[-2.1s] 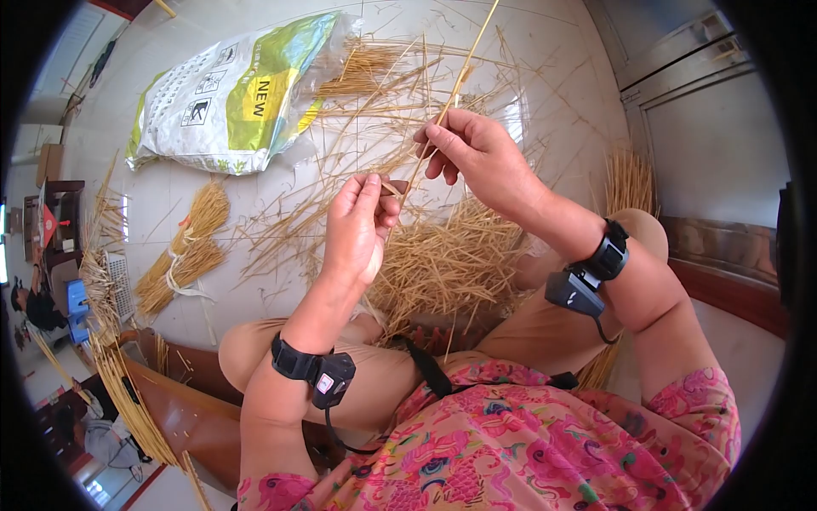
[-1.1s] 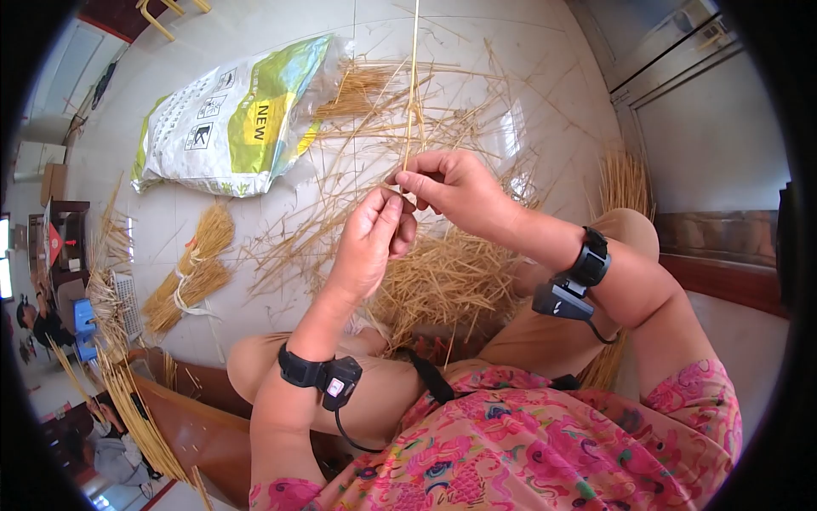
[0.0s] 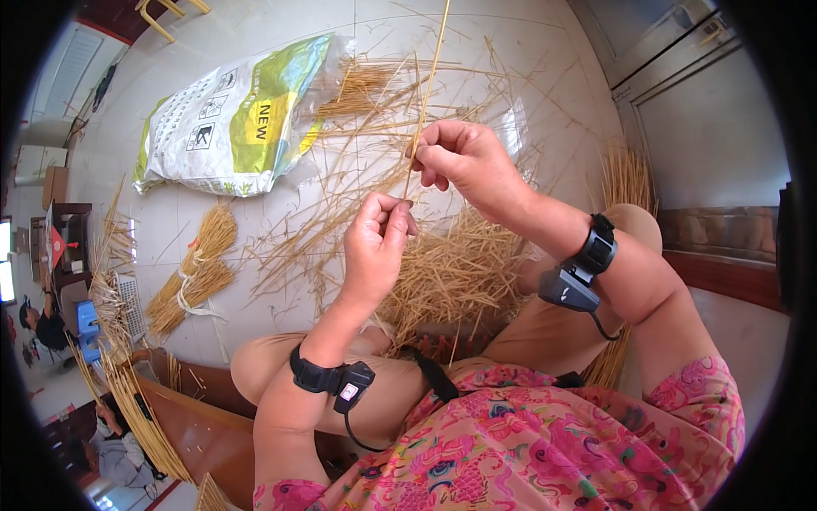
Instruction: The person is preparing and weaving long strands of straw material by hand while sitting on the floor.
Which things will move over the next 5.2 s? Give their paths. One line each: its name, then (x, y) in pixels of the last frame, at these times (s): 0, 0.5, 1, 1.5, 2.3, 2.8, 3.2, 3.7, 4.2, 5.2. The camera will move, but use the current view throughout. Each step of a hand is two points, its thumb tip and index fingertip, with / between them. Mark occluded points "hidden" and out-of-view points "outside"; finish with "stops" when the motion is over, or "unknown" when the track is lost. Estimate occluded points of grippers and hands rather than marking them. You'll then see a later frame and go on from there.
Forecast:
long straw stalk: (428, 95) (426, 93) (426, 93) (383, 94) (413, 95) (423, 96) (399, 98) (415, 97) stops
left hand: (405, 206)/(404, 214) (404, 207)/(403, 214) (405, 206)/(405, 214) (384, 197)/(392, 203) (404, 206)/(413, 217) (406, 207)/(415, 216) (395, 203)/(406, 214) (404, 207)/(414, 218) stops
right hand: (417, 147)/(416, 156) (418, 144)/(415, 149) (420, 151)/(416, 164) (451, 243)/(461, 228) (411, 158)/(411, 165) (416, 153)/(413, 166) (437, 222)/(444, 219) (414, 162)/(416, 167) (412, 165)/(412, 174) (413, 165)/(411, 167)

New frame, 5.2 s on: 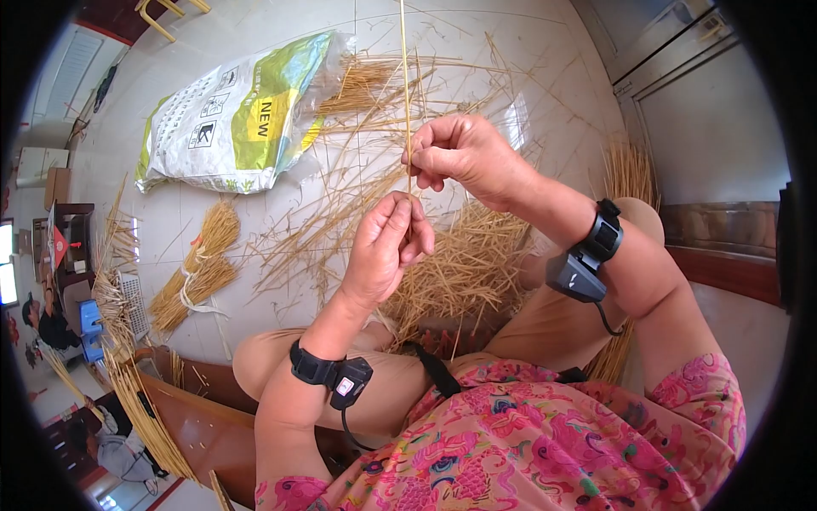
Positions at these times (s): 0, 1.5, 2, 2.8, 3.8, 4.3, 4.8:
long straw stalk: (407, 89) (525, 17) (478, 57) (454, 70) (454, 59) (455, 60) (456, 68)
left hand: (404, 199)/(416, 214) (375, 200)/(367, 182) (379, 187)/(377, 179) (385, 187)/(381, 186) (386, 189)/(388, 191) (384, 188)/(385, 191) (379, 187)/(378, 189)
right hand: (412, 157)/(411, 160) (493, 39)/(469, 49) (419, 119)/(412, 130) (404, 167)/(402, 175) (453, 71)/(441, 80) (456, 73)/(447, 84) (421, 128)/(417, 146)

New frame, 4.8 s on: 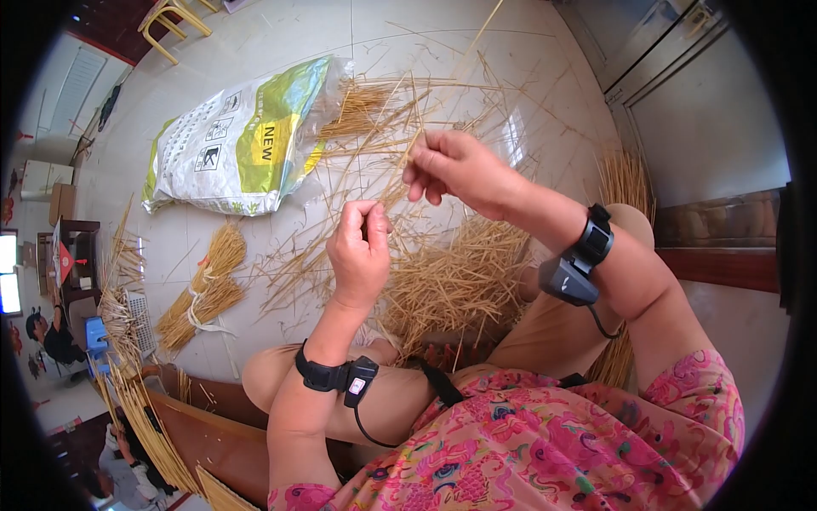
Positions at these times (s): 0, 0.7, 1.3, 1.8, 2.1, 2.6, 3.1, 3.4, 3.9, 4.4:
right hand: (413, 152)/(410, 168) (419, 133)/(419, 140) (419, 136)/(417, 140) (420, 136)/(418, 141) (421, 140)/(416, 144) (424, 138)/(417, 145) (424, 139)/(419, 145) (421, 152)/(419, 159) (403, 163)/(405, 168) (415, 150)/(415, 160)

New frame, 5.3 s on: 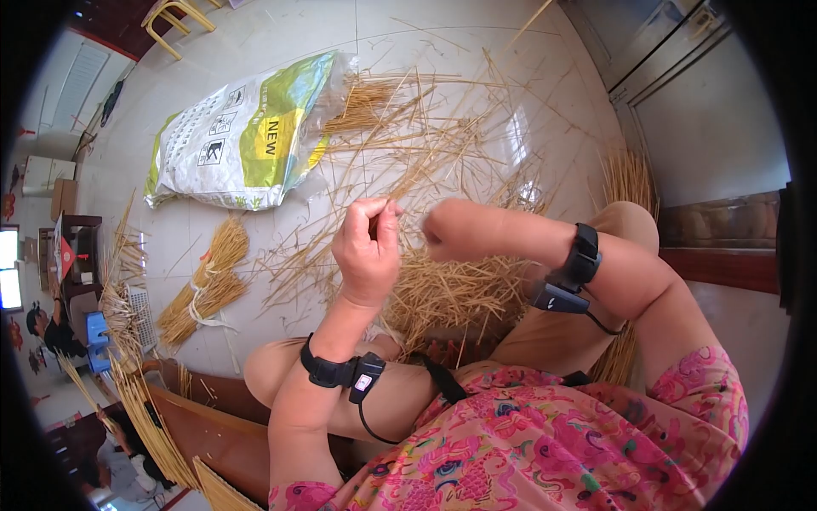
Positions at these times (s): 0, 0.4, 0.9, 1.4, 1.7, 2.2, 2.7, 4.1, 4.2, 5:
long straw stalk: (470, 95) (433, 90) (463, 93) (467, 96) (464, 94) (438, 95) (465, 95) (431, 97) (432, 98) (447, 96)
right hand: (437, 257)/(452, 252) (401, 186)/(402, 186) (406, 183)/(407, 185) (409, 186)/(408, 188) (410, 182)/(410, 185) (448, 277)/(455, 257) (407, 173)/(410, 177) (399, 198)/(401, 203) (399, 193)/(400, 198) (405, 179)/(403, 187)

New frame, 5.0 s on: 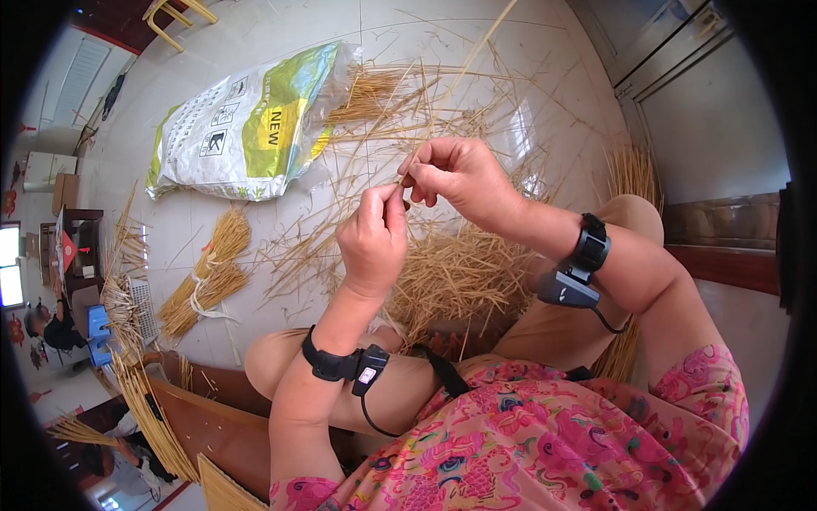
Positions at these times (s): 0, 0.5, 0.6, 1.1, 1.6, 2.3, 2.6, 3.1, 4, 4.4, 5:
long straw stalk: (454, 84) (454, 84) (457, 84) (452, 87) (430, 85) (361, 45) (366, 9) (675, 82) hidden hidden hidden
left hand: (398, 192)/(393, 192) (394, 192)/(390, 191) (394, 192)/(390, 191) (400, 196)/(395, 195) (395, 182)/(389, 181) (370, 165)/(379, 169) (373, 165)/(381, 167) (324, 161)/(303, 139) (342, 206)/(328, 182) (334, 234)/(328, 215) (330, 258)/(331, 254)
right hand: (412, 167)/(410, 176) (414, 168)/(407, 175) (415, 166)/(408, 173) (409, 176)/(411, 188) (410, 224)/(419, 229) (384, 266)/(385, 263) (388, 264)/(390, 264) (606, 103)/(597, 99) (617, 387)/(617, 387) (638, 348)/(641, 345) (458, 256)/(452, 238)

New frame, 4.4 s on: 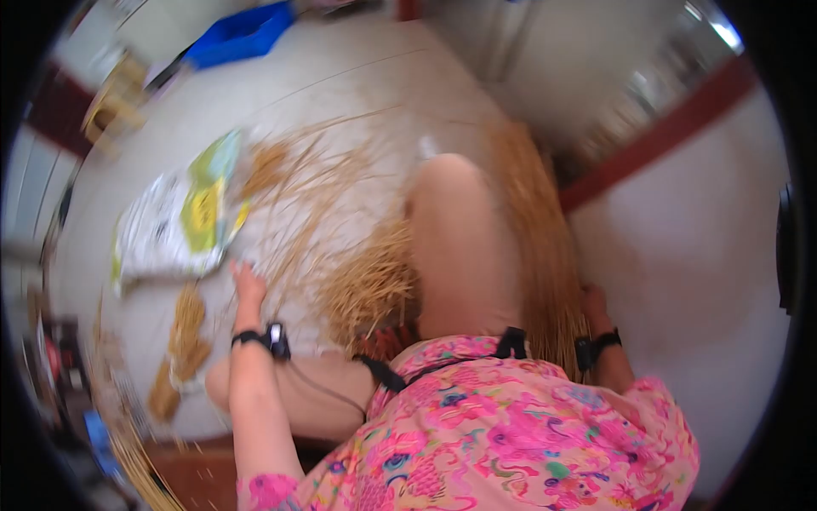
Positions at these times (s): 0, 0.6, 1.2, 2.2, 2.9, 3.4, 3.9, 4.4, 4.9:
long straw stalk: hidden hidden hidden hidden (294, 230) (238, 170) (287, 131) (276, 148) (281, 150)
left hand: (259, 277)/(251, 263) (265, 302)/(267, 300) (277, 289)/(273, 289) (268, 283)/(264, 282) (251, 279)/(248, 276) (246, 207)/(252, 201) (275, 225)/(296, 221) (275, 219)/(283, 216) (277, 212)/(286, 216)
right hand: (580, 288)/(583, 284) (307, 238)/(306, 231) (307, 226)/(305, 216) (307, 232)/(306, 222) (313, 231)/(312, 218) (247, 184)/(249, 188) (290, 81)/(290, 96) (270, 156)/(278, 172) (272, 142)/(279, 161)

